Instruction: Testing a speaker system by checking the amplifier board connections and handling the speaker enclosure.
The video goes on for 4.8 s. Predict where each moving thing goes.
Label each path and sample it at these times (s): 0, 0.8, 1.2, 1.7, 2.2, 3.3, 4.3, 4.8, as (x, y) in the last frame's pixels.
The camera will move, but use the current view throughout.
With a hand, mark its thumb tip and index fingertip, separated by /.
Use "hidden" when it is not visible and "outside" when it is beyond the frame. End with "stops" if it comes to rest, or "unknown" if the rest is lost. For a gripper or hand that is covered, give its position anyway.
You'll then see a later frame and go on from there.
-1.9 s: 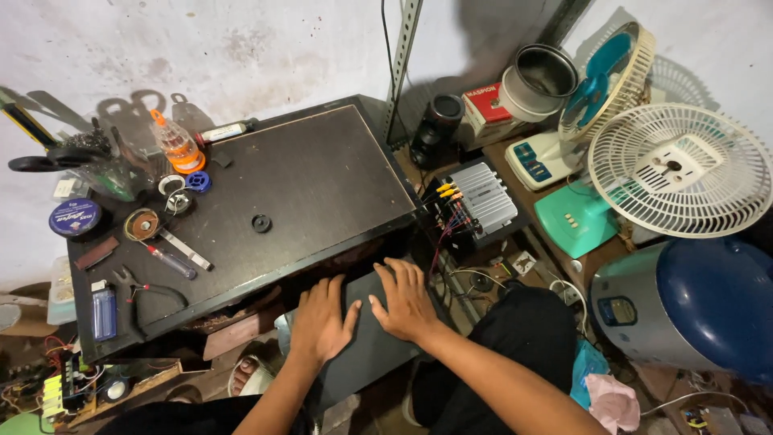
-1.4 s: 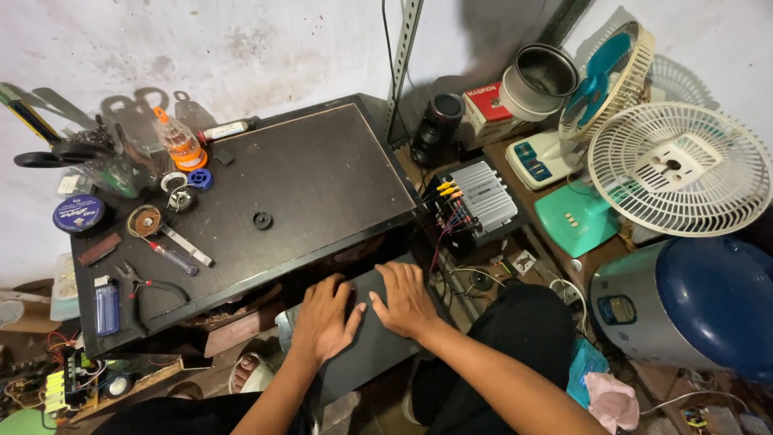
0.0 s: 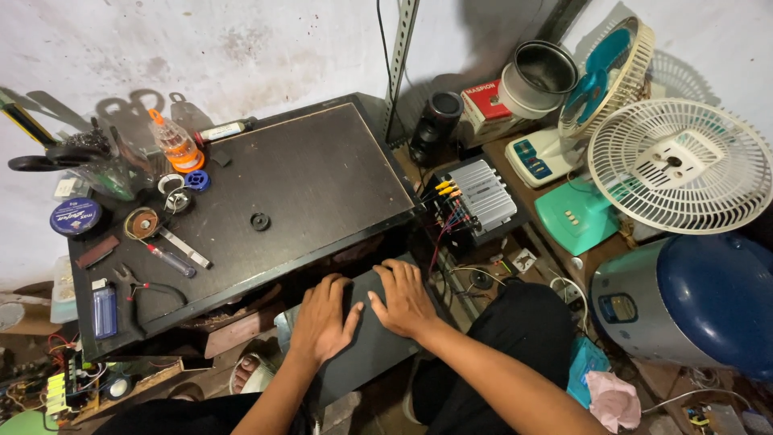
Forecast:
right hand: (371, 293)/(376, 266) (371, 293)/(376, 269) (371, 293)/(375, 273) (370, 293)/(375, 274) (371, 293)/(375, 273) (371, 293)/(376, 273) (380, 268)/(383, 265) (523, 162)/(521, 176)

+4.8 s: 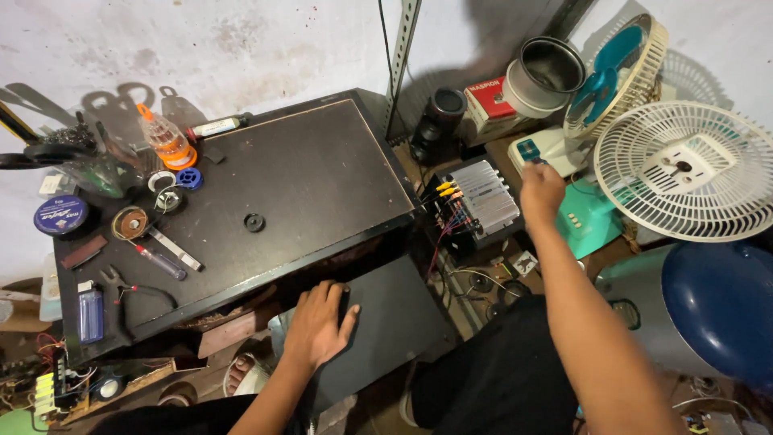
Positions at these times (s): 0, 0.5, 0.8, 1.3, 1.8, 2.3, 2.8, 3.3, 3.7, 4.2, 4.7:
right hand: (528, 166)/(526, 181) (514, 164)/(510, 180) (496, 164)/(498, 180) (493, 167)/(498, 173) (494, 170)/(496, 170) (492, 166)/(494, 176) (493, 166)/(498, 172) (493, 166)/(497, 172) (494, 164)/(495, 176) (492, 165)/(496, 180) (494, 166)/(504, 168)

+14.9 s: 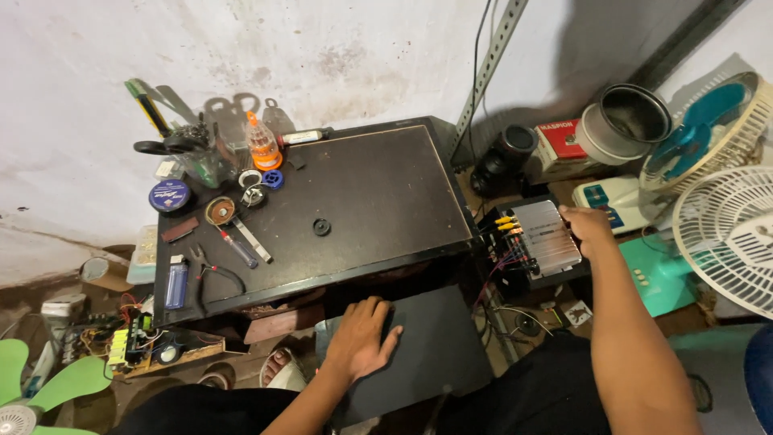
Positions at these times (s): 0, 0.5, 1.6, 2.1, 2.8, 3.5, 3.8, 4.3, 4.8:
left hand: (400, 327)/(389, 313) (401, 326)/(392, 311) (399, 330)/(390, 314) (412, 326)/(399, 297) (411, 353)/(396, 297) (381, 395)/(380, 326) (392, 385)/(381, 327) (407, 363)/(402, 327) (401, 363)/(406, 346)
right hand: (559, 207)/(565, 210) (570, 206)/(571, 217) (574, 242)/(577, 245) (581, 247)/(579, 249) (574, 245)/(574, 251) (570, 241)/(570, 249) (575, 245)/(570, 245) stops

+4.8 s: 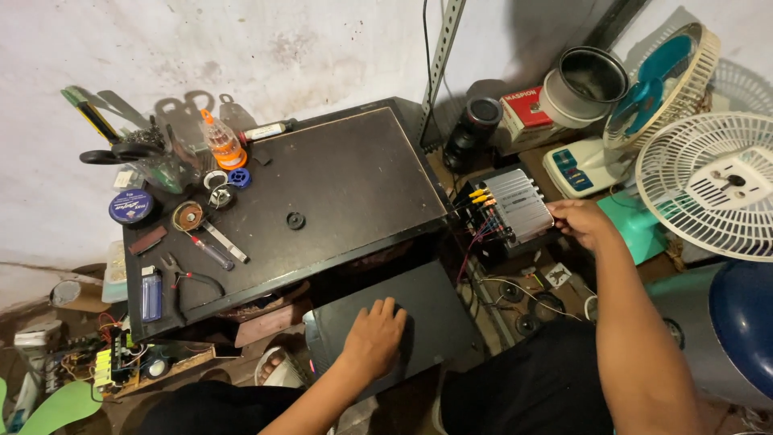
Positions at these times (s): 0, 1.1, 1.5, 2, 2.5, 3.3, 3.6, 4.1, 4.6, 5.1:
right hand: (551, 210)/(545, 208) (551, 212)/(545, 207) (551, 211)/(546, 208) (551, 210)/(545, 208) (551, 210)/(546, 208) (551, 199)/(548, 207) (535, 175)/(535, 172) stops

